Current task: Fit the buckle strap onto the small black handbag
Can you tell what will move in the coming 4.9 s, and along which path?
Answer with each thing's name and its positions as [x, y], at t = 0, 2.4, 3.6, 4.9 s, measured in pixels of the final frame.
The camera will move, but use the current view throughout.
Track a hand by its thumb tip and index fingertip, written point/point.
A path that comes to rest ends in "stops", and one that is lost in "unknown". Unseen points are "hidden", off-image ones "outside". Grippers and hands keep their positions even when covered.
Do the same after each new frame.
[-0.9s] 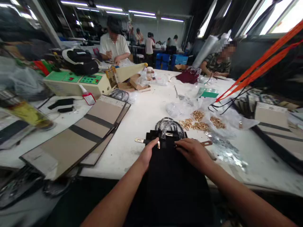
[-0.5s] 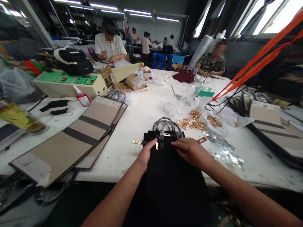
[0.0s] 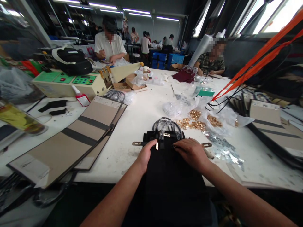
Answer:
black handbag panel with beige backing: [173, 177] [175, 182] hidden [65, 141]
black handbag panel with beige backing: hidden hidden [171, 166] [167, 173]
right hand: [176, 148]/[173, 146] [179, 154]/[179, 141] [169, 159]/[166, 154] [188, 170]/[191, 158]

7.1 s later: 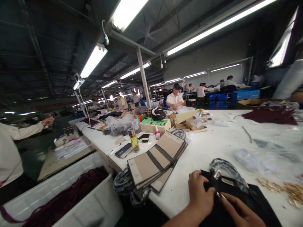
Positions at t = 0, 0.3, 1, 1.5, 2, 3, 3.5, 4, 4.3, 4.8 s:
black handbag panel with beige backing: [230, 208] outside outside [232, 224] [234, 226] [252, 210] [241, 202] [238, 202] [250, 192] [254, 209]
small gold strap clip: [220, 195] [222, 188] [215, 185] [213, 181] hidden hidden hidden hidden hidden hidden
left hand: [211, 190]/[208, 182] [203, 178]/[201, 173] [201, 180]/[203, 174] [202, 177]/[202, 171] [204, 179]/[205, 172] [232, 179]/[231, 172] [246, 180]/[254, 180] [263, 187]/[262, 188] [291, 192]/[281, 191] unknown
right hand: [219, 198]/[217, 195] [225, 191]/[224, 194] [214, 186]/[215, 185] [212, 181]/[214, 183] [212, 181]/[211, 180] [295, 183]/[287, 177] [258, 190]/[253, 190] [252, 197]/[247, 194] [251, 188]/[243, 180] unknown

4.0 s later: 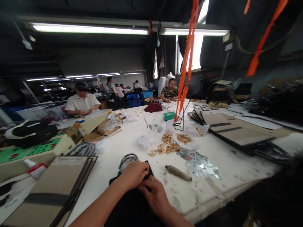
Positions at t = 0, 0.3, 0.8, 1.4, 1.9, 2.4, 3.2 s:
black handbag panel with beige backing: [133, 205] [137, 187] [141, 200] [147, 217] outside outside outside
small gold strap clip: hidden hidden hidden [158, 165] [149, 182] [149, 184] [148, 187]
left hand: [147, 171]/[148, 173] [156, 166]/[155, 166] unknown
right hand: [142, 188]/[139, 189] [139, 182]/[136, 178] unknown

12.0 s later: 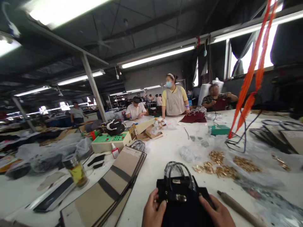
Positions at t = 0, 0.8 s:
black handbag panel with beige backing: [182, 211] outside
small gold strap clip: [167, 195] [171, 187]
left hand: [165, 197]/[159, 188] [168, 179]/[179, 185]

